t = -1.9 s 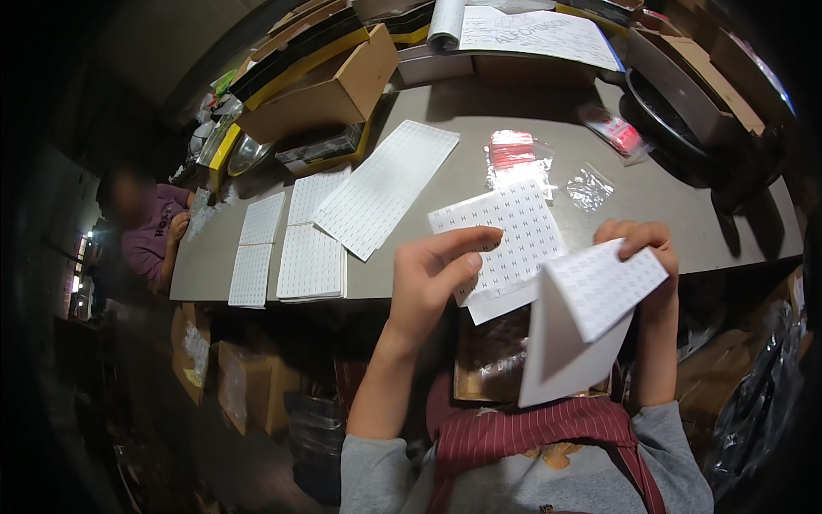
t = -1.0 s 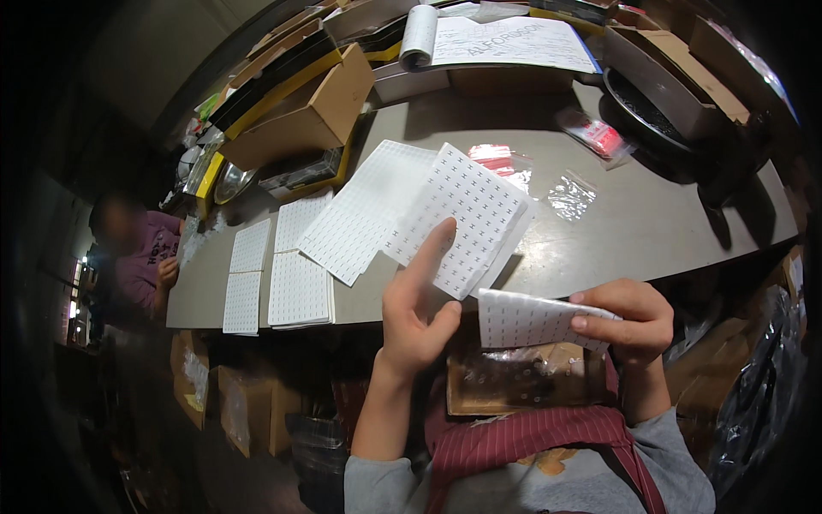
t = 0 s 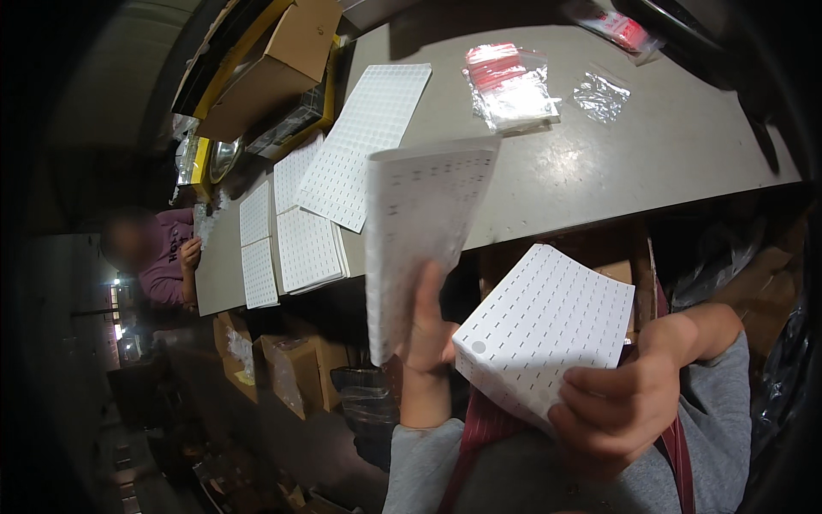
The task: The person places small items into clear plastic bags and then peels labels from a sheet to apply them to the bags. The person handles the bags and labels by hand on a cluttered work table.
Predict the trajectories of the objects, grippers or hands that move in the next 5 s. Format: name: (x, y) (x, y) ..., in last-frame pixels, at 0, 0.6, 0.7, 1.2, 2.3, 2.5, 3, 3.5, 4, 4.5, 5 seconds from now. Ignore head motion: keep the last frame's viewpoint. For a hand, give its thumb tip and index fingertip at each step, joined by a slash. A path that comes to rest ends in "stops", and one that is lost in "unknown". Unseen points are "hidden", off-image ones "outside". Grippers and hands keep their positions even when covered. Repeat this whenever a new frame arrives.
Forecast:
white label sheet printed with H: (424, 231) (419, 243) (414, 232) (454, 208) (503, 176) (503, 181) (553, 208) (593, 195) (594, 196) (583, 187) (550, 225)
white label sheet printed with dashes: (546, 334) (519, 357) (509, 354) (426, 351) (428, 306) (425, 309) (447, 309) (448, 310) (448, 312) (460, 311) (450, 315)
left hand: (434, 269)/(423, 238) (432, 274)/(404, 256) (435, 270)/(408, 247) (439, 257)/(431, 223) (498, 212)/(506, 182) (472, 233)/(481, 202) (504, 235)/(511, 207) (509, 240)/(517, 214) (507, 247)/(517, 223) (508, 252)/(520, 231) (499, 255)/(514, 237)
right hand: (591, 425)/(575, 430) (574, 414)/(578, 413) (571, 416)/(574, 417) (507, 433)/(488, 430) (536, 260)/(524, 246) (544, 283)/(530, 273) (536, 250)/(520, 235) (535, 249)/(517, 234) (532, 253)/(520, 234) (539, 259)/(525, 239) (533, 238)/(532, 211)

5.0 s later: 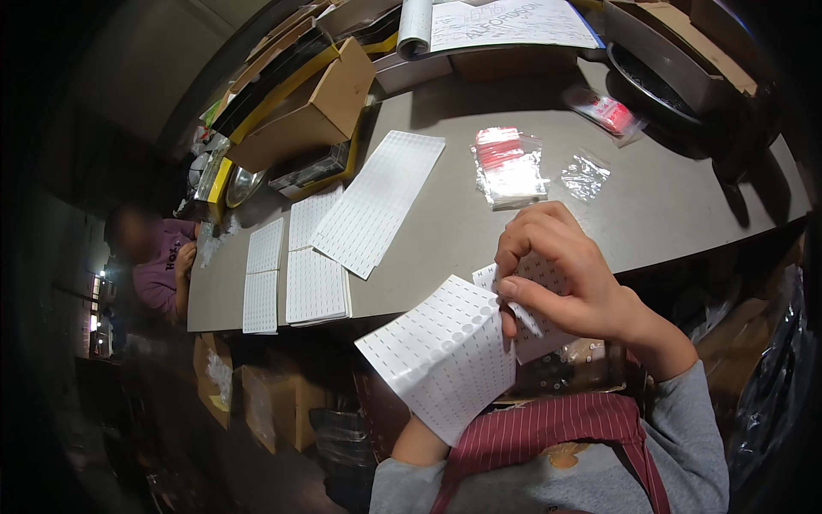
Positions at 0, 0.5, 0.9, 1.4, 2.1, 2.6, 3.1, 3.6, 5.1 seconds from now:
white label sheet printed with H: (533, 285) (510, 270) (457, 234) (533, 234) (498, 261) (488, 268) (500, 256) (497, 260) (526, 254)
white label sheet printed with dashes: (443, 353) (425, 348) (483, 338) (545, 323) (514, 327) (510, 309) (517, 329) (506, 315) (514, 305)
left hand: (488, 308)/(502, 294) (476, 306)/(491, 294) (461, 299)/(461, 280) (487, 306)/(490, 308) (476, 322)/(486, 290) (487, 306)/(479, 301) (497, 318)/(486, 275) (490, 312)/(496, 300) (482, 279)/(500, 282)
right hand: (518, 293)/(518, 271) (533, 319)/(523, 298) (525, 385)/(523, 285) (579, 288)/(555, 282) (584, 322)/(532, 325) (536, 311)/(524, 281) (534, 312)/(532, 299) (530, 297)/(528, 285) (604, 169)/(612, 151)

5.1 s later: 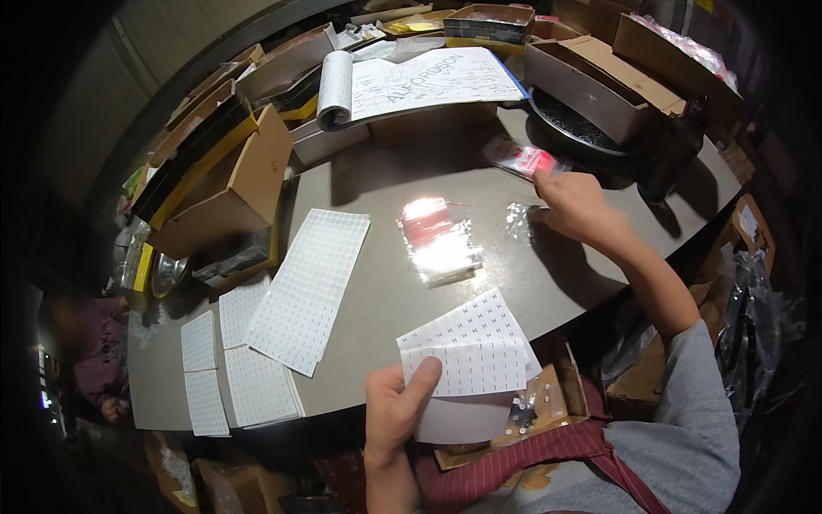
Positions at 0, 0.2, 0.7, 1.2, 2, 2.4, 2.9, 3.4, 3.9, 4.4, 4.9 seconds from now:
white label sheet printed with H: (469, 328) (469, 323) (470, 322) (463, 321) (422, 351) (445, 341) (472, 329) (467, 333) (452, 336) (403, 369) (424, 362)
white label sheet printed with dashes: (467, 379) (466, 375) (467, 375) (471, 377) (474, 384) (468, 397) (474, 382) (470, 386) (454, 394) (415, 426) (431, 418)
small clear zip bag: (524, 221) (523, 209) (521, 237) (524, 232) (530, 231) (530, 231) (520, 232) (520, 241) (549, 238) hidden hidden
left hand: (430, 362)/(447, 359) (432, 361)/(448, 360) (437, 359)/(450, 356) (443, 360)/(451, 349) (453, 367)/(453, 367) (445, 369)/(449, 360) (450, 367)/(452, 363) (447, 371)/(452, 364) (404, 383)/(411, 365) (358, 417)/(366, 396) (394, 413)/(396, 394)
right hand: (530, 221)/(536, 201) (500, 243)/(472, 222) (534, 238)/(523, 225) (523, 236)/(527, 218) (431, 344)/(424, 325) (442, 350)/(431, 340) (544, 207)/(544, 202) (520, 234)/(519, 222) (552, 243)/(551, 198) (546, 354)/(536, 347) (481, 256)/(473, 234)

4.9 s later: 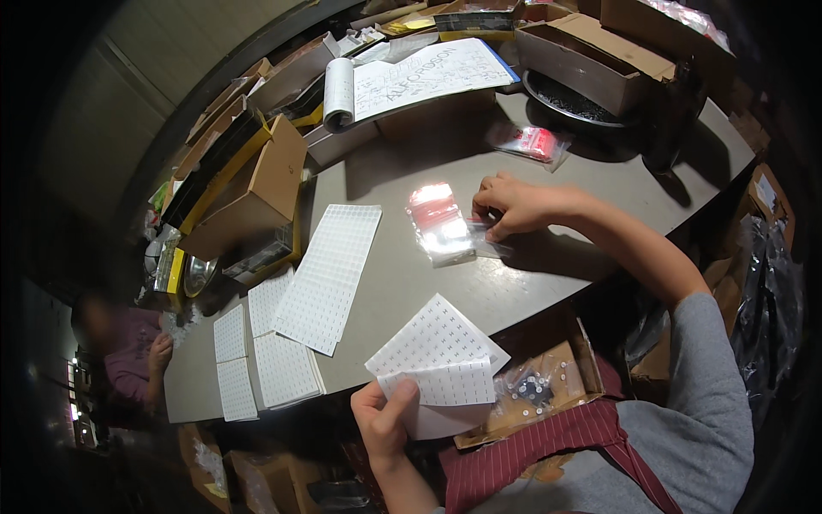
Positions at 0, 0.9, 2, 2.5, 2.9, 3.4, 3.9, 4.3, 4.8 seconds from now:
white label sheet printed with H: (437, 338) (466, 330) (475, 331) (477, 333) (478, 340) (477, 339) (474, 331) (483, 340) (471, 330)
white label sheet printed with dashes: (443, 392) (477, 378) (499, 367) (495, 372) (500, 367) (502, 358) (501, 355) (506, 352) (498, 361)
small clear zip bag with buttons: (488, 235) (516, 221) (525, 227) stops
left hand: (407, 386)/(412, 369) (449, 371)/(454, 364) (479, 364)/(476, 350) (470, 362)/(468, 351) (481, 364)/(478, 349) (480, 364)/(482, 345) (478, 355)/(477, 340) (477, 368)/(484, 351) (474, 352)/(472, 342)
right hand: (492, 236)/(483, 216) (503, 218)/(509, 192) (502, 327)/(498, 299) (514, 327)/(496, 306) (517, 330)/(507, 314) (533, 325)/(519, 309) (528, 325)/(519, 308) (535, 324)/(525, 311) (540, 334)/(522, 322)

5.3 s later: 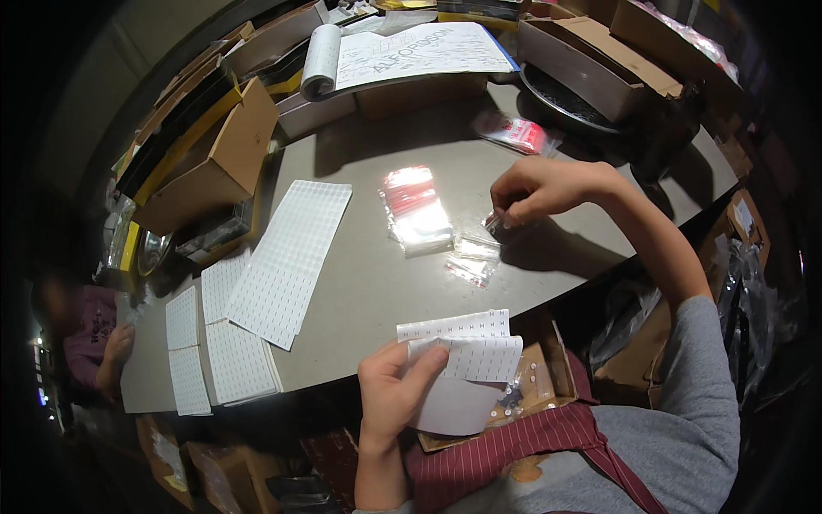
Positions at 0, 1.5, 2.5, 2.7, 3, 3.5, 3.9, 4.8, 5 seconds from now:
small clear zip bag with buttons: (498, 225) (476, 242) (507, 216) (517, 216) (531, 216) (532, 217) (533, 218) (517, 242) (524, 243)
right hand: (509, 218)/(512, 216) (483, 247)/(482, 238) (528, 233)/(532, 217) (535, 233)/(540, 239) (540, 241)/(574, 250) (544, 220)/(547, 208) (548, 226)/(553, 214) (522, 277)/(520, 253) (524, 331)/(509, 309)

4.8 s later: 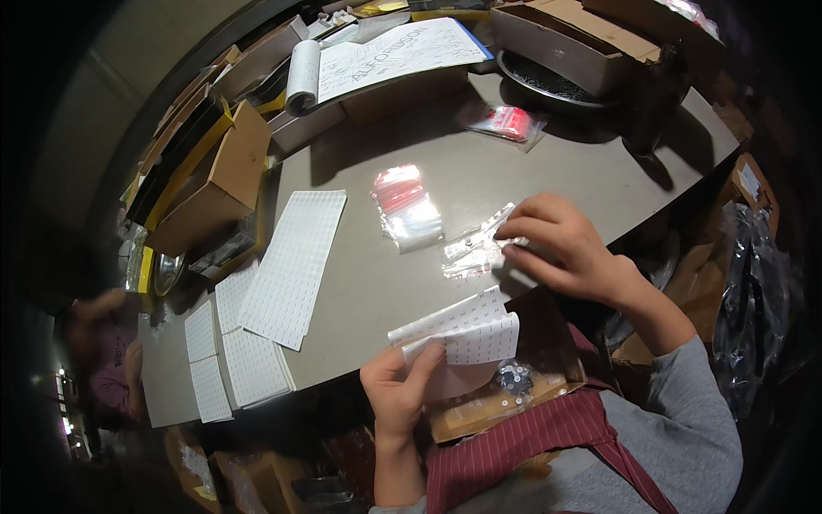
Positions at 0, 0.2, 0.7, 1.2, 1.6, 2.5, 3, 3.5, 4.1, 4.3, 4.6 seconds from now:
white label sheet printed with H: (450, 315) (439, 319) (445, 317) (425, 307) (426, 307) (388, 347) (372, 358) (388, 340) (391, 335) (400, 331) (402, 331)
white label sheet printed with dashes: (467, 350) (465, 351) (465, 346) (445, 342) (446, 345) (409, 384) (395, 394) (412, 376) (413, 370) (422, 366) (422, 365)
left hand: (437, 349)/(435, 335) (434, 348)/(431, 337) (445, 340)/(441, 331) (410, 331)/(411, 324) (414, 333)/(414, 326) (360, 383)/(362, 366) (347, 391)/(348, 374) (373, 376)/(373, 361) (374, 369)/(378, 353) (383, 364)/(386, 348) (385, 364)/(388, 350)
right hand: (514, 261)/(509, 237) (520, 315)/(500, 293) (513, 330)/(500, 309) (530, 221)/(524, 211) (531, 224)/(531, 209) (475, 215)/(473, 194) (517, 347)/(491, 341) (422, 246)/(418, 224) (433, 200)/(430, 188) (430, 226)/(426, 216) (417, 190)/(416, 182)

